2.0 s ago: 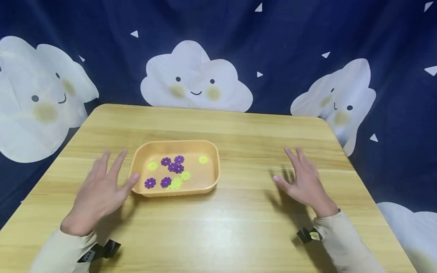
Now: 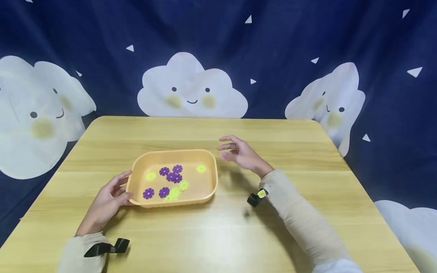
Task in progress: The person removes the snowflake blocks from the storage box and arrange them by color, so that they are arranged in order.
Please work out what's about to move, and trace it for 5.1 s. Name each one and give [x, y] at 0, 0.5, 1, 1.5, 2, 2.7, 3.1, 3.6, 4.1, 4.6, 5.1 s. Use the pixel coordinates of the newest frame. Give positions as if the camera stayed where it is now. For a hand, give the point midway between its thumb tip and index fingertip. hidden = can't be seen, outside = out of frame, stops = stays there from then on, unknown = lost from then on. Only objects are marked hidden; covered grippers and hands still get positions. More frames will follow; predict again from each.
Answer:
right hand: [219, 146] [209, 146] [198, 148] [190, 149] [183, 155] [177, 164] [176, 170] [172, 174] [173, 179] [174, 180] [168, 180]

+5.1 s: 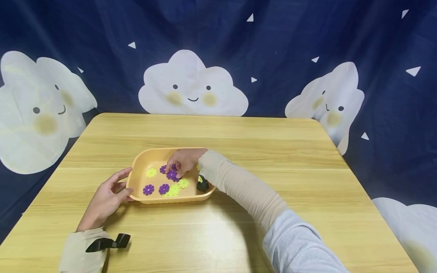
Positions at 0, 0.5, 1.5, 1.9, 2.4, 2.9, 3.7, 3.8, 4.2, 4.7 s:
purple snowflake block: [172, 174] [173, 175] [175, 169] [176, 165] [184, 155] [196, 149] [214, 144] [215, 144] [222, 143] [231, 144]
right hand: [169, 176] [170, 177] [174, 171] [173, 166] [182, 158] [194, 151] [212, 145] [214, 144] [220, 143] [229, 146]

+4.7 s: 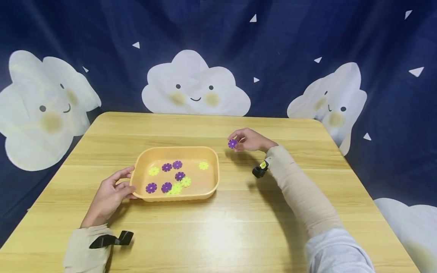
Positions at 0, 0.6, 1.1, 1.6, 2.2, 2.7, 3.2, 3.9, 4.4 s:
purple snowflake block: [233, 143] [241, 147] [245, 149] [248, 151] stops
right hand: [231, 145] [241, 148] [245, 151] [248, 152] [248, 154] [249, 155] [249, 155] [244, 150] [238, 144]

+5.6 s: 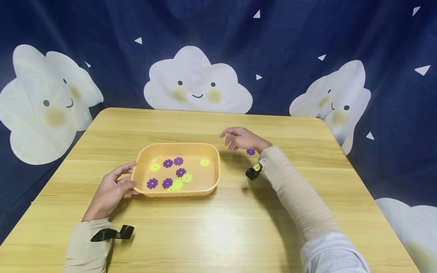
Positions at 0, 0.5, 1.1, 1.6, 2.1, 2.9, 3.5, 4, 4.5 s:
right hand: [221, 136] [213, 137] [196, 144] [185, 153] [179, 161] [177, 169] [177, 169] [179, 171] [183, 171]

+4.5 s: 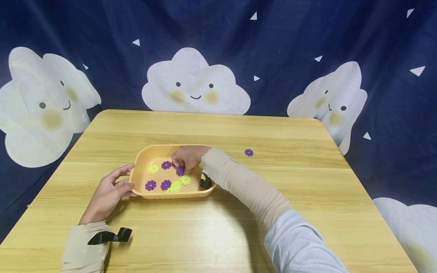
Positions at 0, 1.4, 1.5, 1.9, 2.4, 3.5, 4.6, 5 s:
purple snowflake block: [180, 171] [192, 152] [194, 151] [205, 146] [216, 144] [239, 146] [252, 149] [256, 149]
right hand: [181, 172] [188, 153] [191, 153] [203, 148] [214, 145] [237, 148] [251, 150] [254, 152]

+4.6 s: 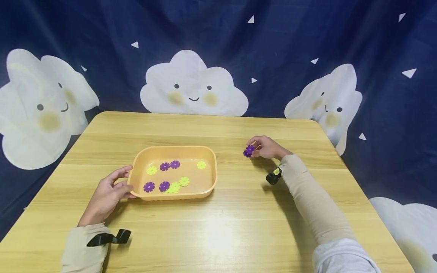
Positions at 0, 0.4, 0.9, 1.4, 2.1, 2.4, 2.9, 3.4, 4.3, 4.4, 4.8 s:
right hand: [249, 151] [252, 152] [254, 153] [254, 154] [255, 156] [255, 156] [251, 153] [246, 150] [235, 144] [234, 144] [229, 141]

